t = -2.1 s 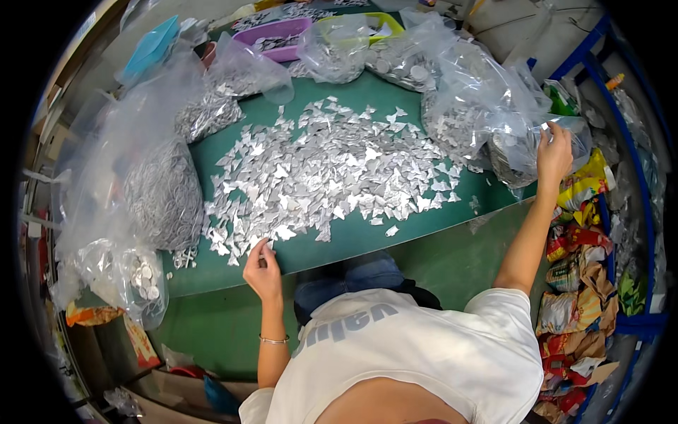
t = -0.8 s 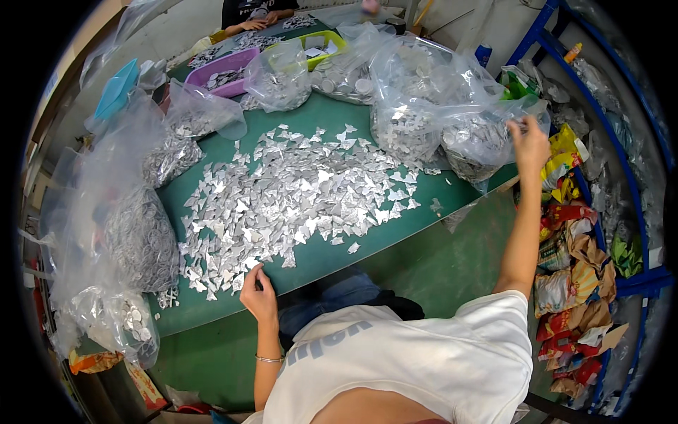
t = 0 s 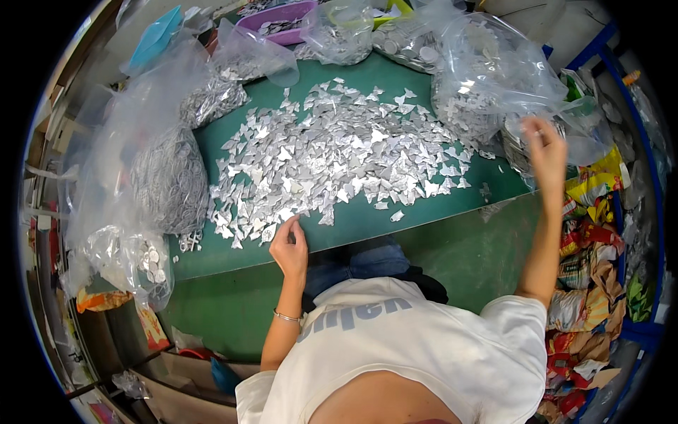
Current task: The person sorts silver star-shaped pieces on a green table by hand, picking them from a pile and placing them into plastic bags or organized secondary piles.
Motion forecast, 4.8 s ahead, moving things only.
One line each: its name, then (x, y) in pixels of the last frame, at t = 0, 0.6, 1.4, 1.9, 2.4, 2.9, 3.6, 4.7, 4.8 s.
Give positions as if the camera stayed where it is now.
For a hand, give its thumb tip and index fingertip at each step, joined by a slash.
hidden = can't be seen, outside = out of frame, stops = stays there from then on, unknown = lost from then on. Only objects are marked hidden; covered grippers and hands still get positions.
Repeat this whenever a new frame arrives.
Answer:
small bunch of silver rings: hidden (396, 196) (367, 134) (350, 207) (338, 219) (303, 194) hidden hidden hidden
left hand: (297, 223)/(296, 214) (324, 226)/(323, 204) (338, 190)/(333, 181) (338, 193)/(350, 185) (334, 204)/(345, 195) (298, 178)/(302, 169) (146, 45)/(138, 44) outside outside
right hand: (526, 125)/(525, 120) (390, 193)/(381, 174) (357, 139)/(358, 132) (356, 194)/(351, 180) (374, 132)/(379, 131) (364, 186)/(364, 181) (381, 196)/(379, 189) (378, 184)/(377, 179) (379, 184)/(377, 179)

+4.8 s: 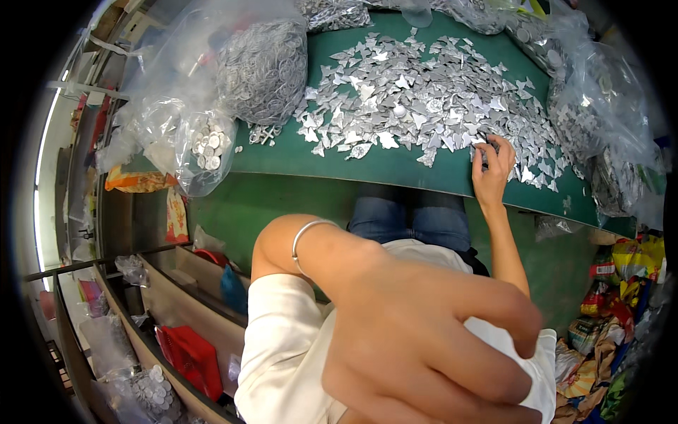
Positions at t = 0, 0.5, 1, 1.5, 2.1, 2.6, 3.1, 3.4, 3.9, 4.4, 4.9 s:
pile of silver star-shaped pieces: (426, 104) (412, 102) (402, 88) (405, 93) (420, 96) (426, 92) (427, 98) (426, 95) (430, 106) stops
round silver disc: hidden hidden hidden hidden hidden hidden hidden (515, 83) (506, 112) (495, 144) (493, 139)
left hand: outside/(509, 418) (419, 300)/(456, 297) (385, 123)/(388, 105) (379, 116)/(379, 114) (418, 100)/(420, 78) (384, 130)/(396, 109) (388, 148)/(396, 128) (408, 142)/(416, 125) (443, 145)/(443, 125) (445, 141)/(444, 117) (430, 123)/(429, 113)
right hand: (480, 150)/(480, 144) (403, 122)/(404, 106) (452, 131)/(451, 120) (415, 131)/(408, 107) (435, 104)/(434, 82) (461, 126)/(460, 115) (483, 78)/(488, 79) (527, 84)/(516, 84) (505, 137)/(516, 130) (485, 122)/(483, 113) (463, 116)/(465, 112)

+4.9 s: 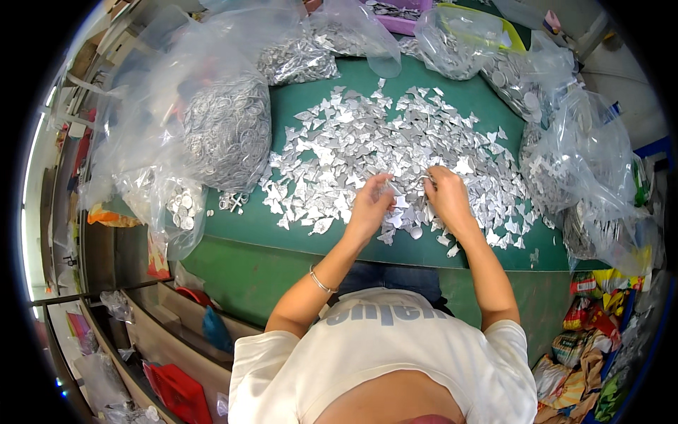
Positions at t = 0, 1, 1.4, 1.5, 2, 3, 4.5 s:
round silver disc: (458, 204) (455, 193) (438, 195) (441, 192) (453, 178) (438, 119) hidden
left hand: (395, 191)/(394, 178) (409, 200)/(404, 187) (413, 201)/(411, 191) (417, 203)/(415, 191) (377, 207)/(376, 194) (345, 223)/(347, 217) (345, 194)/(383, 186)
right hand: (429, 179)/(432, 174) (457, 177)/(448, 174) (432, 195)/(426, 182) (425, 197)/(422, 191) (449, 161)/(446, 163) (441, 128)/(432, 99) (396, 200)/(387, 196)

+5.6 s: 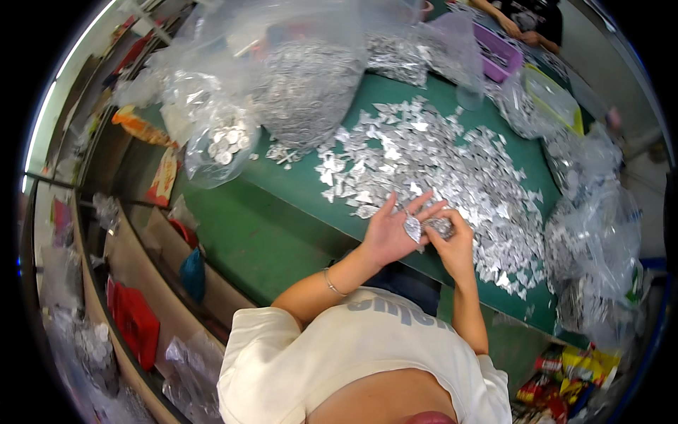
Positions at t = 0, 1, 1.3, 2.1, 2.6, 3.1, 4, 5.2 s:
round silver disc: hidden hidden hidden (452, 250) (444, 244) (444, 247) (406, 220) hidden
left hand: (394, 190)/(434, 194) (427, 212)/(442, 203) (422, 216)/(435, 206) (439, 259)/(450, 237) (431, 236)/(432, 228) outside (397, 222)/(404, 229) (393, 223)/(399, 190)
right hand: (431, 227)/(438, 217) (570, 269)/(565, 272) (625, 330)/(623, 328) (459, 252)/(453, 220) (445, 246)/(443, 215) (464, 255)/(445, 216) (457, 227)/(428, 209) (402, 229)/(404, 205)

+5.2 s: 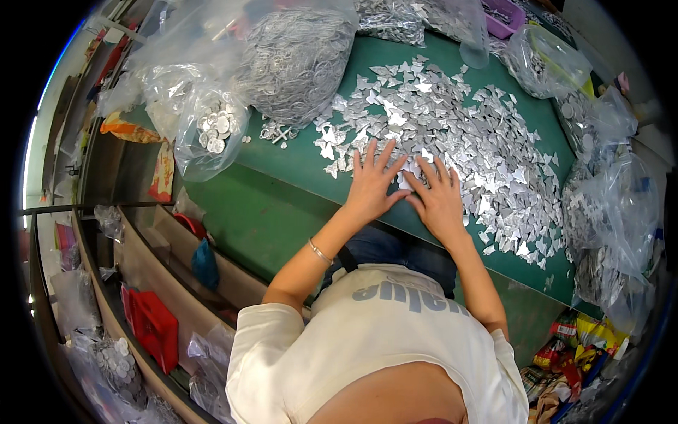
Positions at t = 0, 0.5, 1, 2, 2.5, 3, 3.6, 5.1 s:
pile of silver star-shaped pieces: (445, 143) (441, 143) (451, 149) (457, 150) (456, 149) (458, 150) (453, 145) (463, 149)
left hand: (402, 193)/(405, 157) (376, 146)/(384, 134) (405, 145)/(416, 127) (477, 175)/(492, 155) (476, 143)/(484, 131) (465, 169)/(481, 160) (440, 129)/(453, 123) (438, 131)/(450, 125)
right hand: (413, 198)/(412, 173) (464, 164)/(468, 151) (513, 202)/(532, 194) (485, 174)/(499, 157) (528, 155)/(535, 150) (496, 214)/(505, 199) (543, 176)/(546, 174) (567, 190)/(569, 187)

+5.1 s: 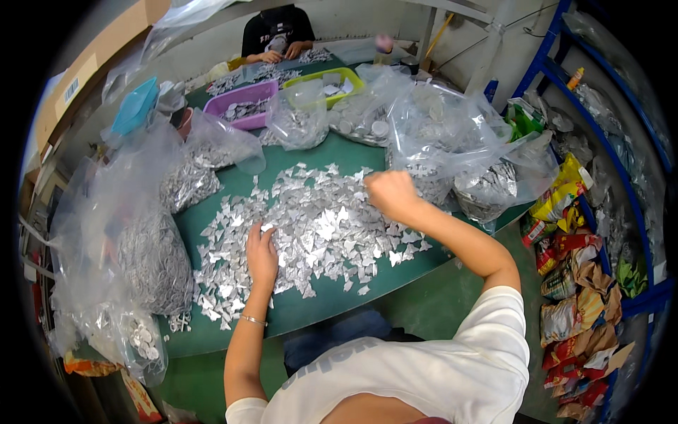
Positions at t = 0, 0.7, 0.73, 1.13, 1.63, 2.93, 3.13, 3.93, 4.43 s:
pile of silver star-shaped pieces: (302, 233) (302, 233) (302, 233) (302, 233) (302, 233) (287, 239) stops
small silver piece: hidden (495, 84) (489, 78) (314, 194) hidden hidden hidden hidden hidden
left hand: (269, 242)/(272, 231) (270, 243)/(273, 232) (269, 244)/(271, 232) (273, 243)/(275, 231) (271, 244)/(273, 233) (301, 284)/(298, 266) (296, 294)/(294, 276) (292, 295)/(293, 278) (319, 330)/(324, 318)
right hand: (376, 187)/(376, 183) (485, 85)/(486, 84) (479, 80)/(479, 76) (316, 190)/(309, 188) (302, 135)/(305, 122) (315, 254)/(318, 243) (317, 246)/(320, 240) (454, 193)/(453, 187) (329, 273)/(326, 266)

